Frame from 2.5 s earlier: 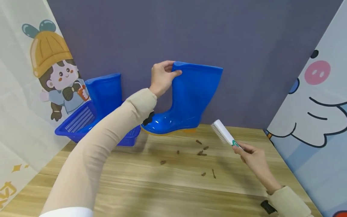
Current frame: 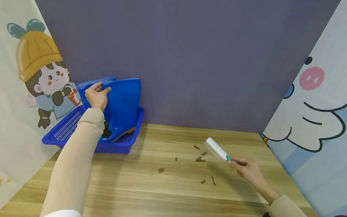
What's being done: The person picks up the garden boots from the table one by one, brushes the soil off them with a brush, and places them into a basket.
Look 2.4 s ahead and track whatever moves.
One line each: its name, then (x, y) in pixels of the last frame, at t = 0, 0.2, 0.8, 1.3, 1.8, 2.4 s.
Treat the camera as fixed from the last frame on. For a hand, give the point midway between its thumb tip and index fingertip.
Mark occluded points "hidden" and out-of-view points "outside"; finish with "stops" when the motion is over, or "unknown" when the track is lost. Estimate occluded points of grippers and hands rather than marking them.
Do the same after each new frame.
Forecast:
white brush with green handle: hidden (221, 153) (219, 152) (223, 148) (227, 157) (228, 166)

